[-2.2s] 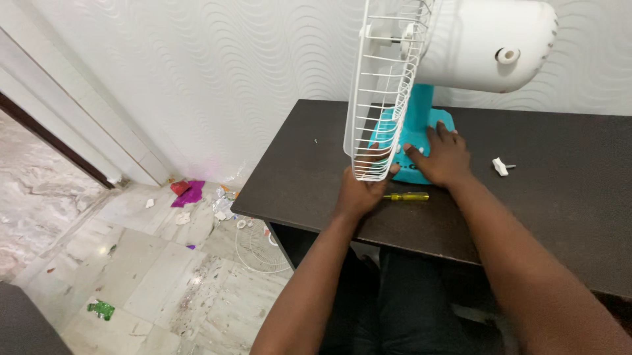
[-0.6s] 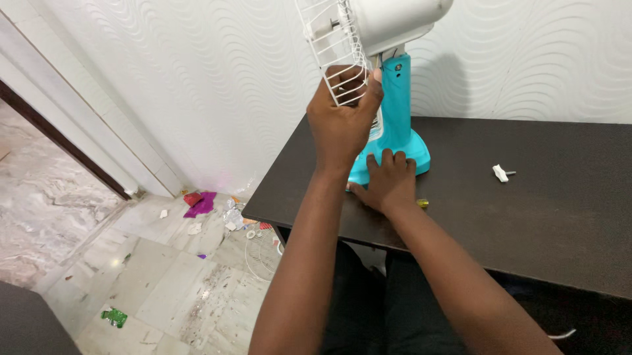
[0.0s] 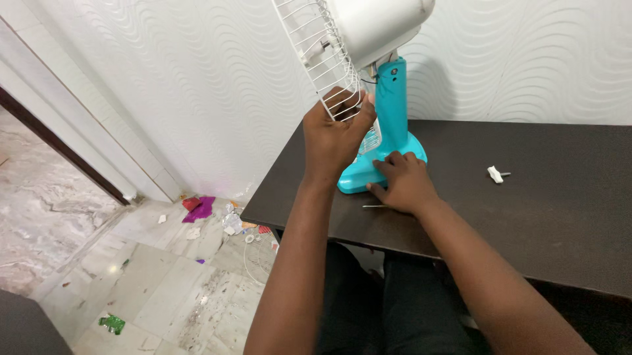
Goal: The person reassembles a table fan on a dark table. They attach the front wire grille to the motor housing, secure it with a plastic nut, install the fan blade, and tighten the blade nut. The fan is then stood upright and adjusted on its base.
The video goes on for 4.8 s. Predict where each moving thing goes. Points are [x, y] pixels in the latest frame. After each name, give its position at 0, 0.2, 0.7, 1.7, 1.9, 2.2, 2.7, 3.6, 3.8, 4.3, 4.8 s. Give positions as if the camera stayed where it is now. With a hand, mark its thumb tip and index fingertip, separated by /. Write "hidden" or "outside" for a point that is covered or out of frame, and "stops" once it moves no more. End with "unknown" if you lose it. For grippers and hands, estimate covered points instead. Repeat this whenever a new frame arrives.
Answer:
teal and white table fan: [389, 73] [394, 69] [396, 68] [386, 63] [385, 64] [385, 63] stops
white plastic wing screw: [497, 175] [497, 175] [467, 145] [399, 77] [396, 81] [396, 74] [398, 75] [406, 70] stops
left hand: [372, 98]/[368, 101] [373, 103]/[370, 102] [376, 103]/[373, 108] [374, 108]/[369, 109] [374, 110]/[371, 112] [376, 110]/[372, 110] [377, 111]/[374, 114] [382, 117]/[379, 113] [382, 117]/[380, 115] [383, 118]/[380, 119] [386, 120]/[384, 118]
right hand: [369, 190]/[375, 164] [390, 171]/[394, 153] [488, 171]/[493, 169] [405, 82]/[411, 74] [404, 87]/[406, 80] [405, 82]/[405, 74] [399, 86]/[404, 75] [395, 82]/[403, 102] [402, 86]/[408, 69] [404, 78]/[423, 62] [406, 74]/[406, 95]

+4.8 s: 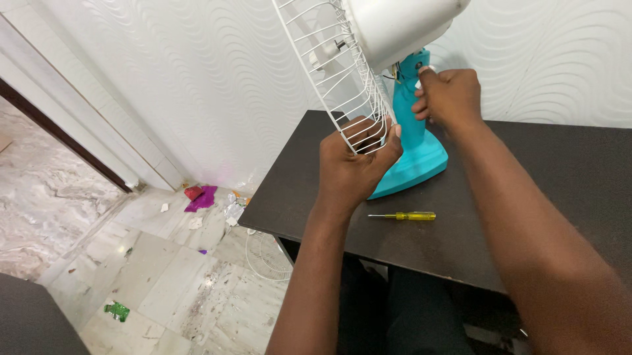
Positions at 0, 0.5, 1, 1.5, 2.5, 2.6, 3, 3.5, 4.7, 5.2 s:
white plastic wing screw: [429, 72] [422, 71] [420, 73] [420, 78] [424, 79] [419, 77] [417, 83] [419, 80] [424, 75] [424, 75]
left hand: [401, 133]/[398, 129] [400, 131]/[397, 127] [402, 127]/[397, 126] [409, 124]/[399, 130] [412, 124]/[401, 124] [409, 127]/[398, 129] [411, 128]/[399, 134] [410, 129]/[401, 130] [375, 164]/[378, 137] [361, 153]/[358, 147]
right hand: [422, 71]/[421, 94] [418, 73]/[430, 88] [413, 77]/[432, 78] [407, 93]/[432, 82] [414, 95]/[436, 80] [415, 88]/[430, 101] [419, 91]/[422, 73] [416, 83]/[426, 80] [418, 100]/[442, 58] [399, 167]/[407, 151]

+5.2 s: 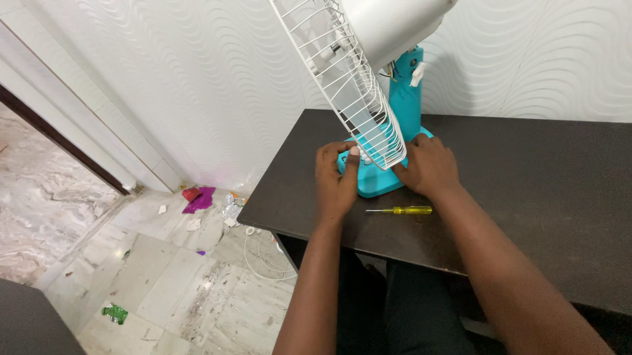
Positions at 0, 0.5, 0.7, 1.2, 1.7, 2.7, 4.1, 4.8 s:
teal and white table fan: [402, 65] [411, 66] [420, 66] [428, 67] [431, 69] [415, 77] stops
white plastic wing screw: [418, 74] [430, 69] hidden hidden hidden hidden hidden hidden
yellow screwdriver: [403, 210] [403, 210] [403, 210] [403, 210] [403, 210] [403, 210] [349, 178] [337, 180]
left hand: [356, 151]/[354, 145] [385, 186]/[376, 164] [394, 190]/[385, 165] [411, 194]/[400, 167] [426, 198]/[424, 169] [433, 198]/[435, 171] [341, 161]/[339, 151] [344, 167]/[370, 152]
right hand: [395, 165]/[402, 149] [408, 155]/[420, 141] [415, 152]/[420, 134] [428, 152]/[428, 140] [441, 146]/[440, 133] [430, 144]/[431, 124] [460, 149]/[462, 148] [503, 168]/[460, 157]

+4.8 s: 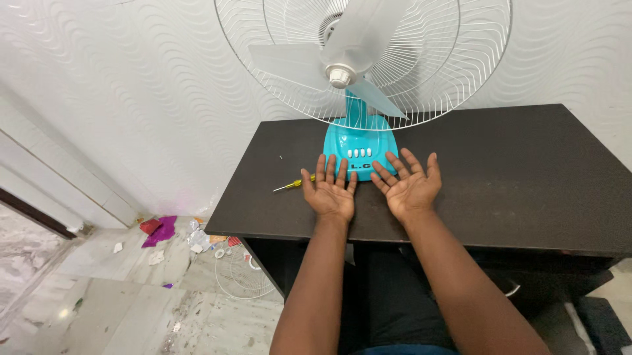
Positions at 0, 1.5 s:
right hand: [434, 155]/[401, 151] [418, 195]/[409, 184]

